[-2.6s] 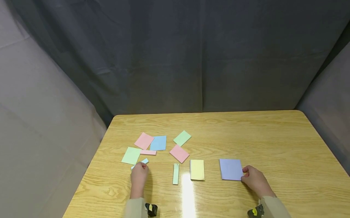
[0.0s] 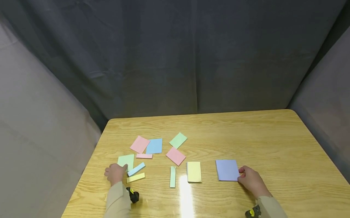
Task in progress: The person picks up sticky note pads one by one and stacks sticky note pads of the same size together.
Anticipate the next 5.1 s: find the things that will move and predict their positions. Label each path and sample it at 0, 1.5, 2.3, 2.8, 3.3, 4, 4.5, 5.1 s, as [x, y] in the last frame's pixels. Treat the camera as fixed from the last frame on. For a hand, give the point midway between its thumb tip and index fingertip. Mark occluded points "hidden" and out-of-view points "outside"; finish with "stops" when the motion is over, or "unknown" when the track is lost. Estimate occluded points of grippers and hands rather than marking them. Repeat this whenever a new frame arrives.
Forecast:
green square sticky note pad: [126, 162] [126, 163] [134, 158] [152, 153] [165, 155] [179, 157] [189, 160] [199, 161]
left hand: [127, 166] [125, 166] [134, 158] [151, 152] [163, 153] [177, 155] [187, 156] [195, 157]

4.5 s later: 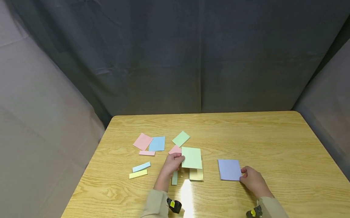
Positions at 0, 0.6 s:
green square sticky note pad: [191, 158] [201, 160]
left hand: [189, 155] [197, 156]

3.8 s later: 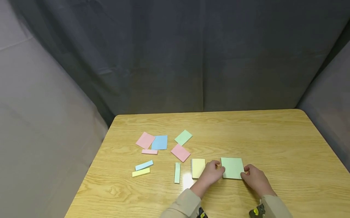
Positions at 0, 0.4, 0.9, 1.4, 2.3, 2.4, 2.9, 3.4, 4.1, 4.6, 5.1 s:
left hand: [226, 163] [215, 156] [198, 151] [182, 150] [181, 152] [182, 153] [186, 155] [183, 153] stops

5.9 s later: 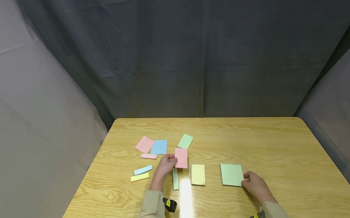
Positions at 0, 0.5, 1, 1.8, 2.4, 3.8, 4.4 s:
pink rectangular sticky note pad: [181, 158] [182, 160] [185, 162] [194, 167] [199, 173] stops
left hand: [181, 156] [183, 158] [186, 159] [194, 165] [199, 170] [190, 167] [176, 162]

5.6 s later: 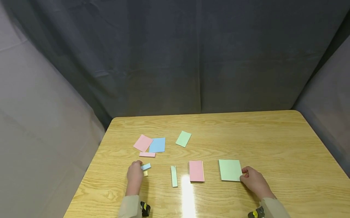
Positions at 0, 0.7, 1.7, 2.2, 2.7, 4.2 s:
narrow blue sticky note pad: hidden [143, 169] [144, 170] [146, 169] [150, 168] [157, 170]
narrow yellow sticky note pad: [145, 174] [143, 176] [142, 181] [148, 181] [152, 182] [150, 185]

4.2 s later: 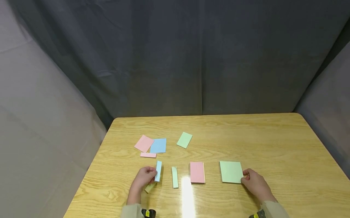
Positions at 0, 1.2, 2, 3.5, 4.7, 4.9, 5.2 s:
narrow blue sticky note pad: [158, 171] [163, 173] [172, 174] [175, 177] stops
left hand: [163, 169] [167, 171] [176, 173] [174, 174] [161, 177] stops

